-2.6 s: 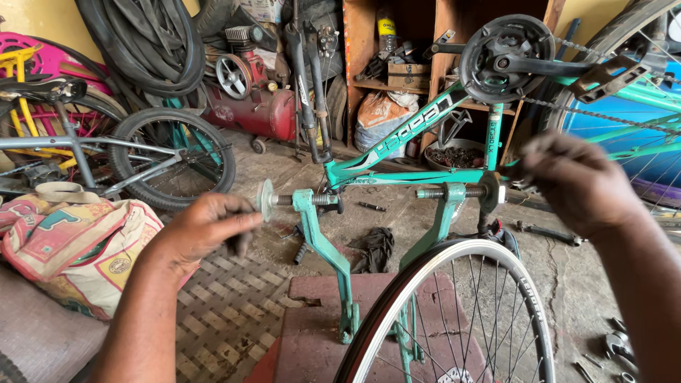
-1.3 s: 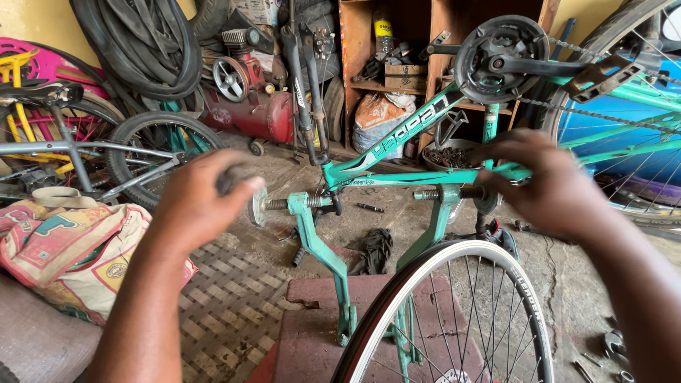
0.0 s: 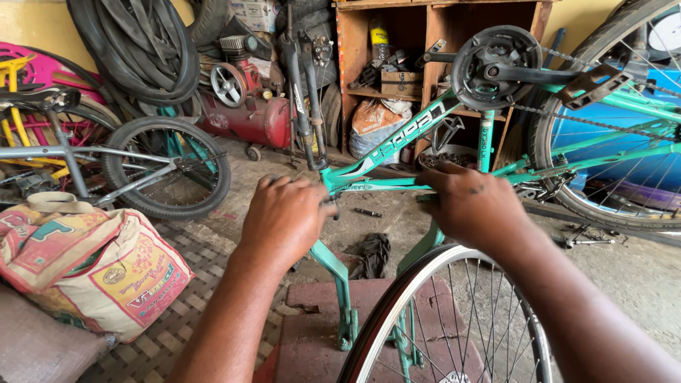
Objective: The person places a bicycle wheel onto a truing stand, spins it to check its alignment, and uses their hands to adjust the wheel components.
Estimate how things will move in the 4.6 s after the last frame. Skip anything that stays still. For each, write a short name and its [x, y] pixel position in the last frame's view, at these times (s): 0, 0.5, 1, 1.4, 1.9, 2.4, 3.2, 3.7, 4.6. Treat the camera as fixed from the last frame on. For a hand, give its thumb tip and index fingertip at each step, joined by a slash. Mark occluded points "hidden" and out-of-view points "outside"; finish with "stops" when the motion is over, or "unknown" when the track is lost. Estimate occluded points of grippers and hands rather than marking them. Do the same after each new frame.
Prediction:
bicycle wheel with red rim tape: [453, 328] [453, 328] [453, 328] [453, 328] [453, 328] [453, 328] [453, 328] [453, 328] [460, 356]
left hand: [332, 213]/[319, 203] [328, 214]/[316, 202] [326, 211]/[315, 203] [328, 218]/[313, 202] [327, 213]/[311, 206] [332, 216]/[315, 201] [329, 210]/[315, 203] [332, 215]/[316, 202] [428, 298]/[392, 276]
right hand: [417, 206]/[415, 178] [421, 208]/[427, 194] [417, 209]/[413, 167] [418, 205]/[416, 185] [425, 208]/[429, 184] [421, 202]/[418, 193] [429, 200]/[430, 182] [424, 203]/[416, 178] [466, 176]/[483, 141]

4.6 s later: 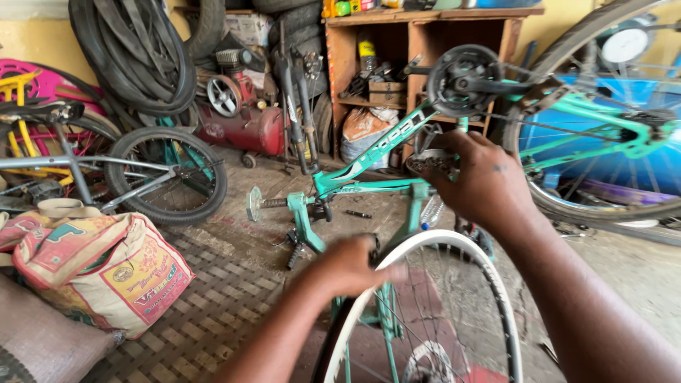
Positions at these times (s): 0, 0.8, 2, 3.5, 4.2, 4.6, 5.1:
bicycle wheel with red rim tape: [426, 324] outside hidden [383, 192] [382, 194] [380, 196] [365, 197]
truing stand screw knob: [254, 203] [254, 203] hidden [245, 209] [246, 208] [236, 210] hidden
left hand: [399, 277]/[371, 262] [451, 314]/[441, 262] unknown
right hand: [425, 174]/[439, 146] [588, 218]/[604, 187] outside [350, 224]/[350, 208] [349, 220]/[351, 209] [349, 221]/[352, 207] [354, 205]/[350, 201]

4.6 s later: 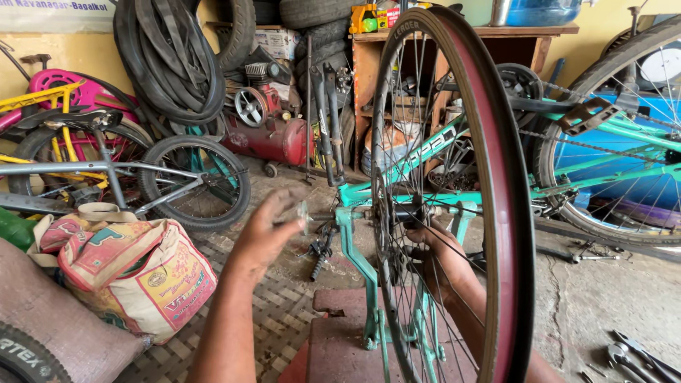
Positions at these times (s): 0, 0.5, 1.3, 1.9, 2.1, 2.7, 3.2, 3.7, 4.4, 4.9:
bicycle wheel with red rim tape: [447, 207] [441, 205] [428, 175] [416, 181] [418, 183] [451, 176] [424, 181] [437, 184] [427, 183] [421, 186]
truing stand screw knob: [302, 218] hidden hidden [331, 197] stops
truing stand screw knob: [526, 208] [526, 208] [529, 195] [529, 193] [525, 194] [532, 190] [528, 192] [533, 195] [518, 195] [518, 195]
left hand: [315, 215]/[306, 186] [413, 240]/[398, 171] [409, 202]/[390, 156] [403, 201]/[381, 155] [405, 202]/[388, 160] [418, 197]/[393, 128] [407, 196]/[386, 137] [414, 196]/[387, 125] [409, 205]/[395, 163] [407, 202]/[388, 155]
right hand: [412, 233]/[411, 219] [414, 216]/[407, 212] [535, 202]/[519, 183] [541, 174]/[521, 173] [522, 185]/[510, 173] [545, 178]/[528, 176] [522, 197]/[514, 188] [533, 193]/[521, 189] [516, 200]/[513, 217] [526, 194]/[514, 210]

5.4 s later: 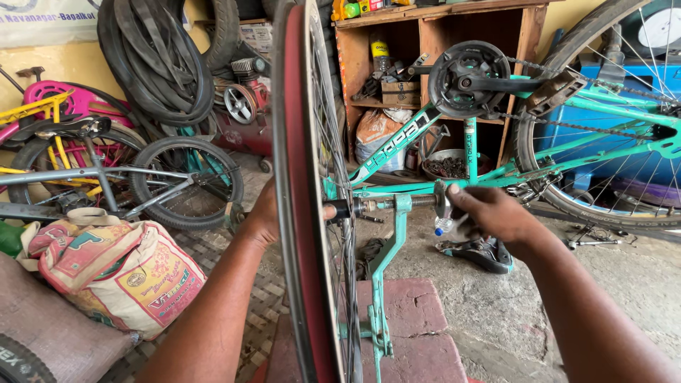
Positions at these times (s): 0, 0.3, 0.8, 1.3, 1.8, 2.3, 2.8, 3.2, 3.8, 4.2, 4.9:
truing stand screw knob: [232, 217] [230, 219] [228, 222] [242, 227] hidden hidden hidden hidden [242, 215] stops
left hand: [333, 215]/[321, 173] [253, 192]/[244, 179] [230, 217]/[234, 199] [242, 205]/[253, 205] [267, 182]/[267, 185] [268, 187]/[270, 190] [263, 188]/[264, 188] [266, 183]/[263, 186] [289, 223]/[291, 196] [300, 224]/[303, 195] [294, 206]/[289, 194]
right hand: [454, 189]/[448, 208] [432, 189]/[438, 192] [446, 202]/[451, 190] [423, 222]/[425, 195] [410, 230]/[415, 197] [411, 234]/[421, 194] [410, 234]/[421, 192] [410, 234]/[420, 191] [397, 219]/[391, 201] [378, 213]/[379, 196] [401, 194]/[414, 174]

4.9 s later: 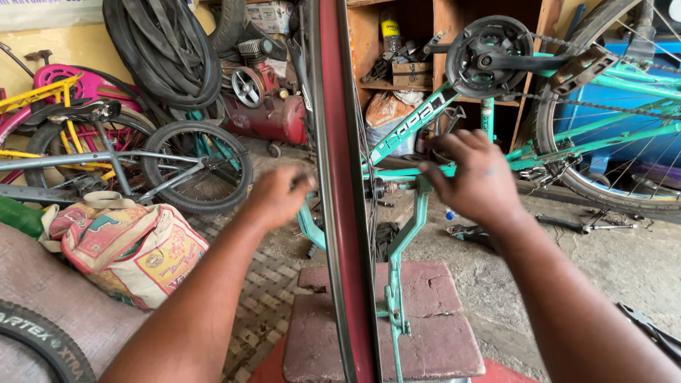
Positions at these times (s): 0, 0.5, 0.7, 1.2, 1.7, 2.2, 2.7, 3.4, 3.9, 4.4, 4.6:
bicycle wheel with red rim tape: [343, 191] [343, 191] [343, 191] [343, 191] [343, 191] [343, 191] [343, 191] [343, 191] [353, 167] [366, 160] [366, 160]
truing stand screw knob: [261, 192] [263, 192] [263, 199] [275, 168] stops
truing stand screw knob: [466, 175] [465, 177] [462, 179] [466, 178] [445, 157] stops
left hand: [313, 182]/[306, 171] [263, 170]/[263, 176] [272, 165]/[270, 179] [274, 211]/[252, 209] [362, 362]/[359, 368] [359, 313]/[359, 322] [340, 309]/[338, 325] [342, 323]/[336, 317] [346, 334]/[344, 322] [336, 325]/[334, 319] [330, 319]/[326, 320]
right hand: [423, 169]/[436, 149] [451, 155]/[460, 158] [445, 161]/[452, 156] [443, 187]/[487, 146] [403, 370]/[410, 374] [387, 314]/[387, 325] [393, 313]/[399, 342] [412, 314]/[403, 319] [349, 185]/[372, 195] [410, 332]/[407, 343] [419, 303]/[405, 312]

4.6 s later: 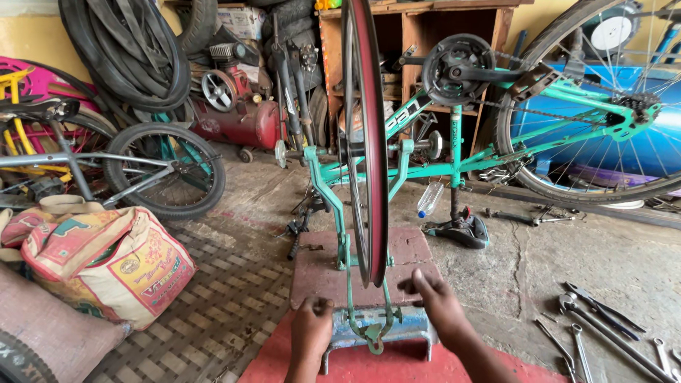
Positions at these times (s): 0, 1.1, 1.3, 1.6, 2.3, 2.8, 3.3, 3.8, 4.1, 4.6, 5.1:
green truing stand gauge arm: [372, 329] [369, 326] [369, 328] [370, 329] [369, 327] [369, 329] [369, 320] [369, 298] [369, 295] [371, 295] [373, 300]
left hand: [331, 301]/[325, 304] [332, 300]/[319, 299] [338, 301]/[328, 302] [338, 301]/[328, 304] [333, 300]/[325, 304] [330, 297]/[319, 301] [351, 302]/[347, 301] [353, 278]/[350, 280] [359, 276]/[353, 275] stops
right hand: [416, 275]/[402, 287] [401, 323]/[400, 307] [398, 303]/[399, 298] [397, 314]/[399, 306] [401, 323]/[399, 304] [402, 330]/[403, 311] [393, 310]/[393, 299] [395, 284]/[395, 275] [394, 284]/[394, 275] [415, 257]/[412, 259] [392, 250]/[391, 246]

